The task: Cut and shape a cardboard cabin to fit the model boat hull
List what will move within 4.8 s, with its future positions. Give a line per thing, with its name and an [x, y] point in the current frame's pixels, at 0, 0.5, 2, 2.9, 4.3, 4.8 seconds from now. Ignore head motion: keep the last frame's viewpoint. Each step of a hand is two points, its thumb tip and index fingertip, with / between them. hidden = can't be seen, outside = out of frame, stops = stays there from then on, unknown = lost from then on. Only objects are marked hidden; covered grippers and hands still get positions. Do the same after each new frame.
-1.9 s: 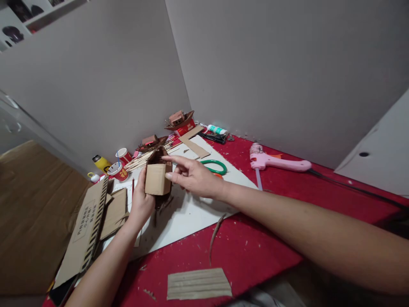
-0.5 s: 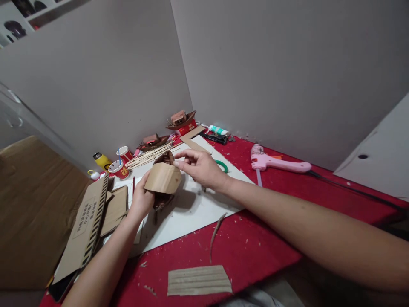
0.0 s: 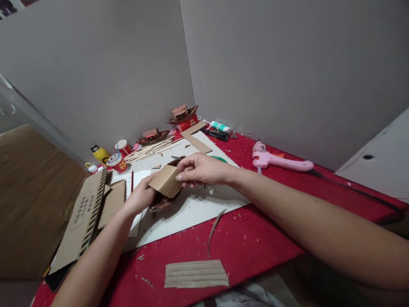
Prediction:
brown model boat hull: [167, 188] [165, 198] [174, 202] stops
curved cardboard cabin roof: [166, 181] [166, 189] [174, 196] stops
left hand: [163, 188]/[169, 174] [165, 194]/[176, 184] [157, 198]/[166, 196] [160, 201]/[167, 199] [155, 202]/[159, 203] [156, 201]/[159, 203]
right hand: [175, 180]/[179, 181] [174, 189]/[181, 190] [189, 203]/[194, 212] [193, 208]/[191, 212] stops

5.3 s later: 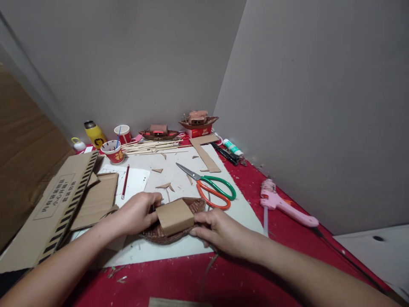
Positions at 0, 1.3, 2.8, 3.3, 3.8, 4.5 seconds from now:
left hand: [157, 214]/[156, 215] [162, 215]/[167, 217] [173, 220]/[176, 196] [172, 219]/[175, 196] [174, 221]/[175, 198] [177, 225]/[179, 201]

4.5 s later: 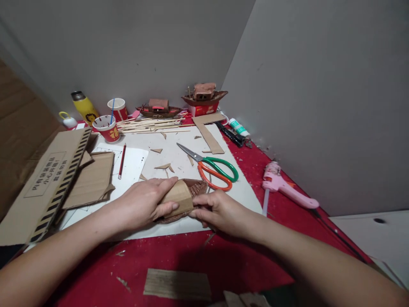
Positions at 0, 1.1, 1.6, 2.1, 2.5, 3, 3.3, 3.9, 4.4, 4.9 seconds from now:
brown model boat hull: [177, 204] [177, 203] [176, 192] [176, 192] [170, 204] [175, 205] [175, 206] [173, 205] stops
curved cardboard cabin roof: [177, 199] [176, 197] [179, 185] [183, 177] [173, 192] [177, 199] [177, 201] [174, 199] stops
left hand: [175, 205]/[178, 181] [176, 203]/[178, 178] [153, 166]/[161, 171] unknown
right hand: [191, 213]/[193, 221] [191, 212]/[193, 221] [190, 203]/[191, 208] [192, 203]/[195, 213] [187, 210]/[188, 217] [189, 212]/[187, 215] [188, 212]/[191, 219] stops

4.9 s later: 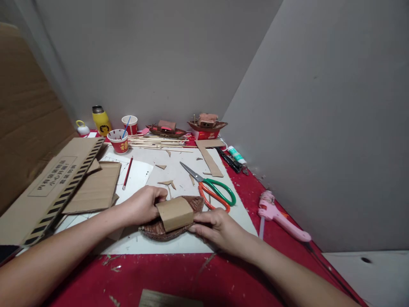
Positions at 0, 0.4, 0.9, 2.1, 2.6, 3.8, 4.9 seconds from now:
brown model boat hull: [173, 220] [172, 219] [173, 215] [174, 215] [192, 209] [177, 213] [181, 221]
curved cardboard cabin roof: [175, 213] [175, 213] [175, 208] [175, 208] [187, 223] [181, 206] [182, 212]
left hand: [158, 211]/[159, 210] [162, 209]/[164, 205] [166, 208]/[175, 207] [171, 210]/[175, 198] [173, 214]/[185, 200] [168, 210]/[172, 205] [171, 219]/[182, 192]
right hand: [190, 227]/[190, 235] [189, 227]/[191, 235] [192, 224]/[189, 230] [193, 225]/[194, 234] [210, 223]/[190, 219] [193, 218]/[195, 227] [202, 218]/[191, 204]

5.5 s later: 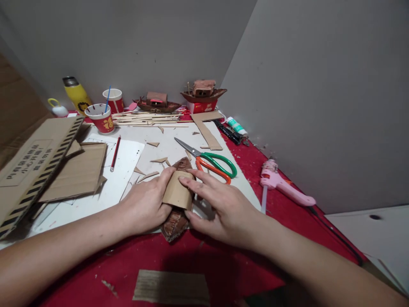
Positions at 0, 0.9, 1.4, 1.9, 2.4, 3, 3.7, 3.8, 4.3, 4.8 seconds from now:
brown model boat hull: [178, 200] [179, 205] [179, 206] [188, 200] [192, 201] [192, 201] [190, 195] [191, 194] [183, 192] [185, 188]
curved cardboard cabin roof: [179, 189] [181, 194] [181, 197] [189, 191] [191, 194] [191, 194] [193, 194] [193, 193] [182, 185] [182, 178]
left hand: [167, 200]/[176, 170] [166, 219]/[180, 183] [163, 210]/[170, 200] [175, 208]/[174, 201] [180, 212]/[176, 206] [181, 214]/[179, 210] [174, 201]/[174, 206] [176, 202]/[176, 205] [177, 202]/[171, 198] [172, 198]/[170, 192]
right hand: [189, 208]/[179, 179] [201, 206]/[177, 182] [202, 205]/[174, 184] [198, 190]/[185, 169] [203, 192]/[195, 194] [204, 192]/[199, 194] [209, 186]/[199, 183] [210, 185]/[199, 185] [201, 193]/[193, 182] [203, 184]/[196, 175]

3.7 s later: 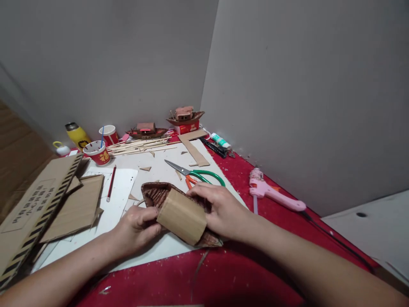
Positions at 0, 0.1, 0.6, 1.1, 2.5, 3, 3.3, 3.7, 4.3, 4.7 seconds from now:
brown model boat hull: [180, 217] [180, 216] [174, 215] [175, 210] [174, 212] [181, 219] [182, 221] [179, 221] stops
curved cardboard cabin roof: [182, 217] [182, 216] [172, 208] [172, 201] [173, 205] [180, 214] [181, 215] [179, 214] stops
left hand: [164, 226]/[166, 230] [166, 227]/[167, 230] [167, 226]/[164, 223] [164, 222]/[164, 216] [166, 223]/[164, 219] [169, 233]/[167, 233] [170, 237]/[170, 233] [173, 234]/[172, 228] stops
right hand: [196, 206]/[186, 205] [197, 206]/[187, 206] [191, 214]/[183, 204] [190, 205]/[184, 197] [193, 208]/[192, 208] [197, 211]/[190, 214] [196, 214]/[192, 217] [194, 216]/[190, 217] [191, 212]/[187, 214] [191, 214]/[187, 216]

